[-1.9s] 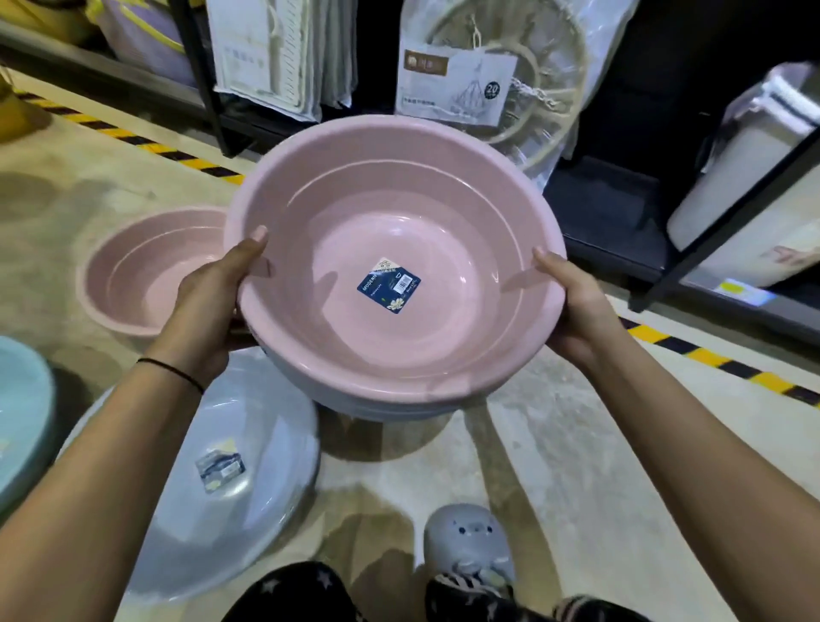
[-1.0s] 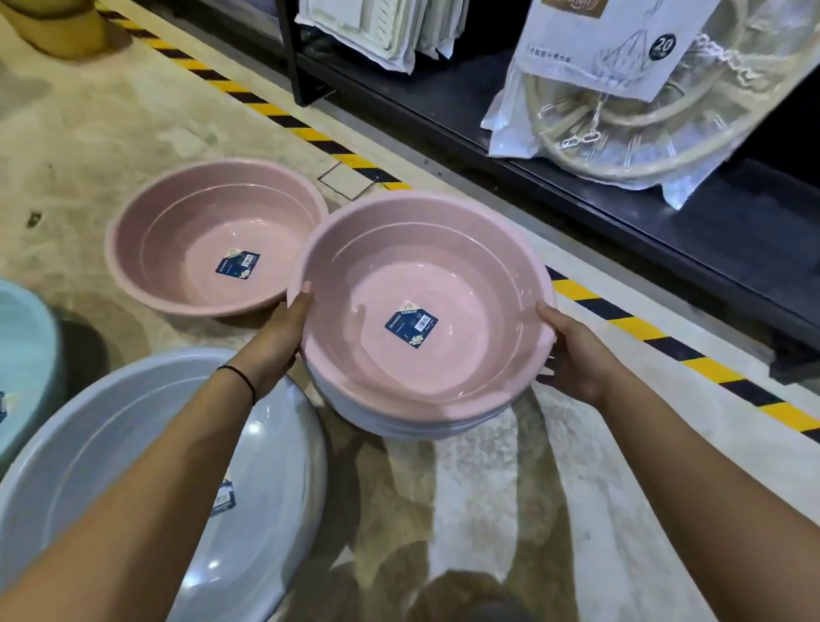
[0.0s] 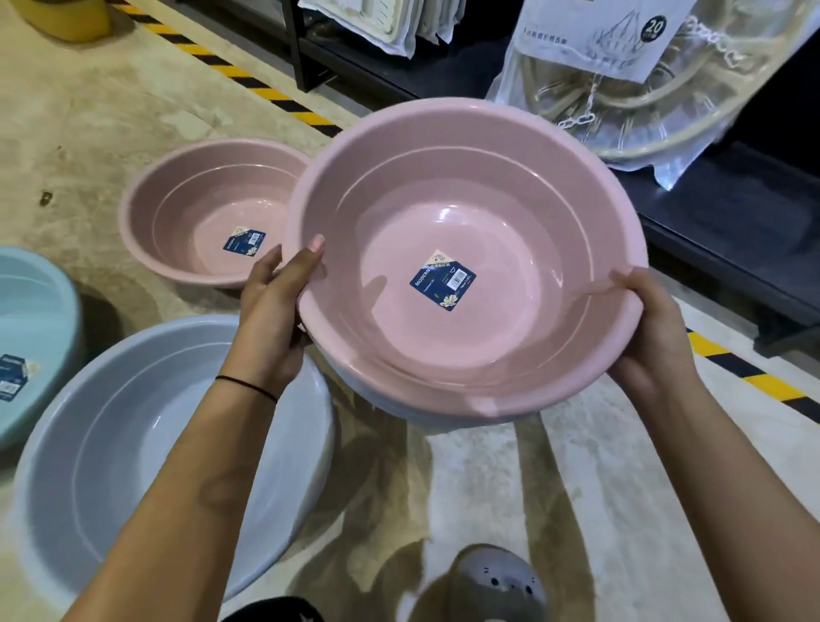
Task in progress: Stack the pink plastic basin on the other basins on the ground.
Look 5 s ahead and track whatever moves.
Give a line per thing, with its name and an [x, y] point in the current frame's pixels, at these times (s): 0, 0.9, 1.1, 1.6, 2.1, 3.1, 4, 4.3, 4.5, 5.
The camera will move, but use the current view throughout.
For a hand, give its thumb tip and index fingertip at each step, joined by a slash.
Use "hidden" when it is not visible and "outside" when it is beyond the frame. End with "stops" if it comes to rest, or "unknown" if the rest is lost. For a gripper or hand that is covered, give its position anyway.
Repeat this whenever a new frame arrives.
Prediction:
stack of basins with pink top: [464, 263] [87, 412] [72, 434] [146, 466] [157, 451] outside hidden hidden hidden outside
left hand: [323, 237]/[318, 243] outside outside outside outside outside unknown
right hand: [609, 273]/[582, 257] [312, 341]/[291, 329] [279, 356]/[261, 343] [291, 396]/[283, 401] [290, 358]/[275, 366] [110, 415]/[64, 434] unknown

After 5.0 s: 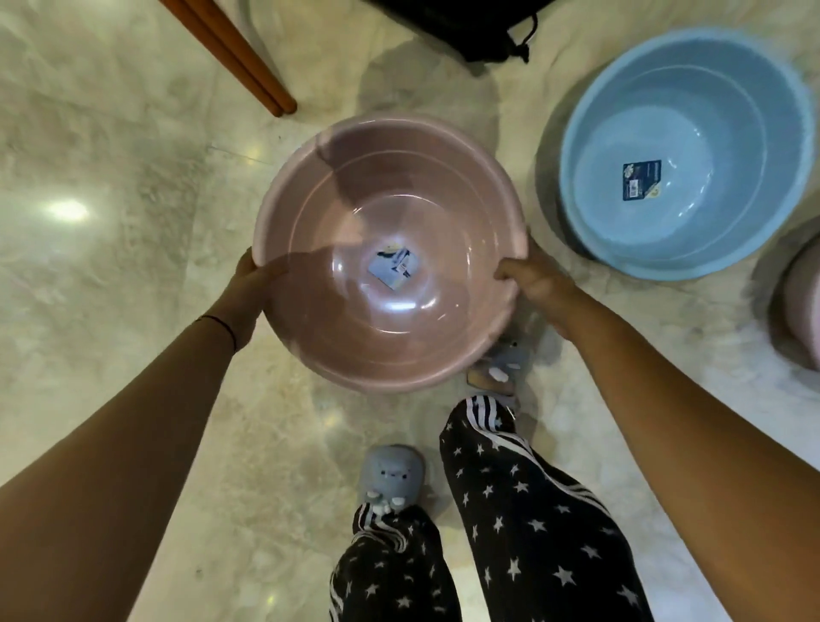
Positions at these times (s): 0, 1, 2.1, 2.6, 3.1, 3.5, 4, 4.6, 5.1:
stack of basins with pink top: [391, 254] [408, 275] [798, 158] outside [787, 99] [785, 100] [786, 145] outside outside
left hand: [294, 267]/[291, 249] [267, 229]/[309, 231] outside outside outside/[733, 27] outside outside outside outside
right hand: [491, 271]/[496, 240] [536, 238]/[520, 227] outside outside [804, 227]/[774, 216] outside/[797, 208] outside/[795, 258] outside outside

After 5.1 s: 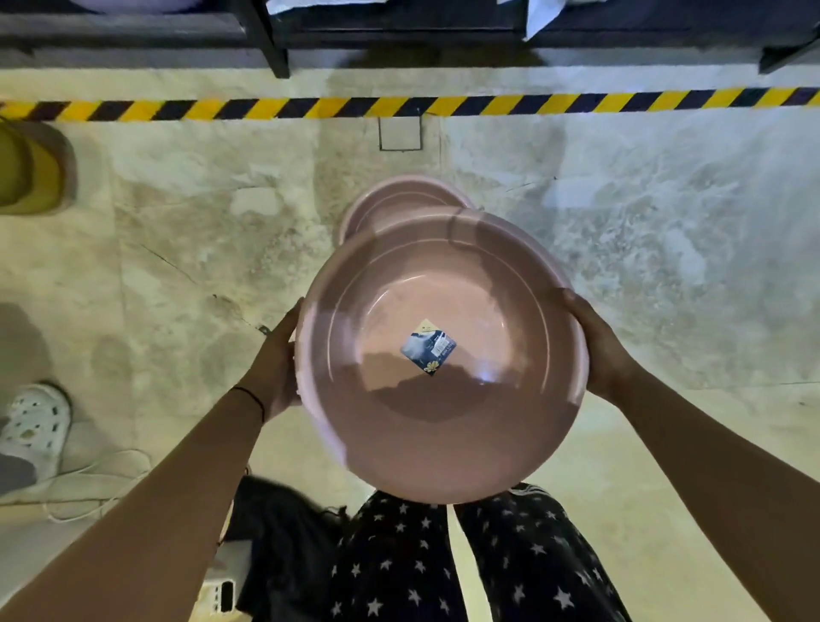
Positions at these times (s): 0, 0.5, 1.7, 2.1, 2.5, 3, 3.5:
stack of basins with pink top: [441, 355] [413, 275] [412, 236] [411, 233] [410, 237] [443, 239] [745, 202]
left hand: [307, 302]/[342, 324] [256, 203]/[314, 235] [341, 211]/[337, 246] [345, 211]/[356, 219] [334, 219]/[352, 219] [343, 166]/[357, 178] outside
right hand: [554, 289]/[521, 295] [534, 208]/[501, 221] [479, 206]/[460, 210] [476, 210]/[460, 216] [477, 211]/[464, 217] [545, 197]/[517, 201] outside

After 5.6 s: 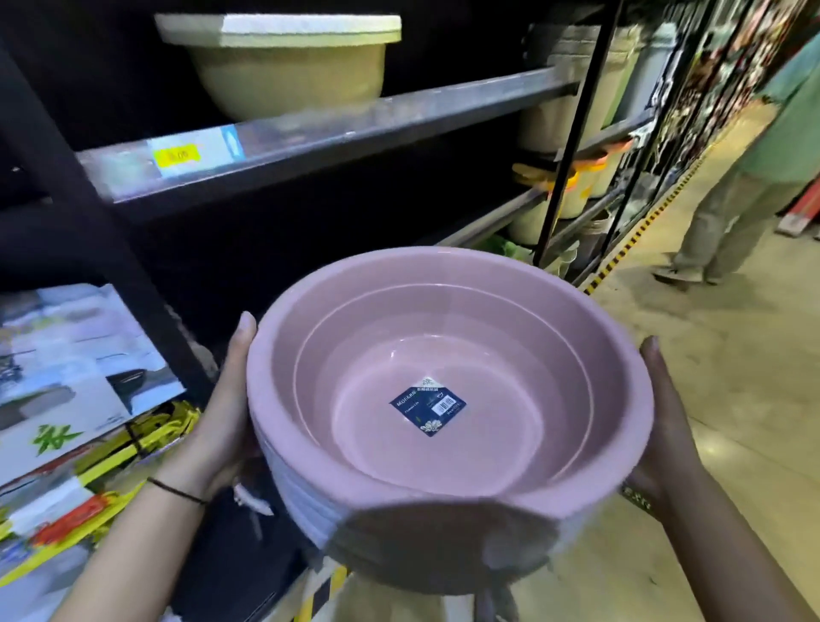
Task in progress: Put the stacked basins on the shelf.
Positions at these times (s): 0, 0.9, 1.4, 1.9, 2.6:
stack of basins with pink top: [448, 410] [429, 216] [403, 206] [383, 215] [386, 205]
pink plastic basin: hidden hidden [427, 246] [403, 249] [405, 239]
left hand: [252, 315]/[328, 341] [354, 220]/[334, 222] [332, 223]/[326, 247] [313, 222]/[300, 217] [374, 234]/[349, 224]
right hand: [637, 340]/[573, 338] [511, 160]/[474, 179] [452, 143]/[430, 169] [425, 174]/[419, 184] [417, 206]/[425, 195]

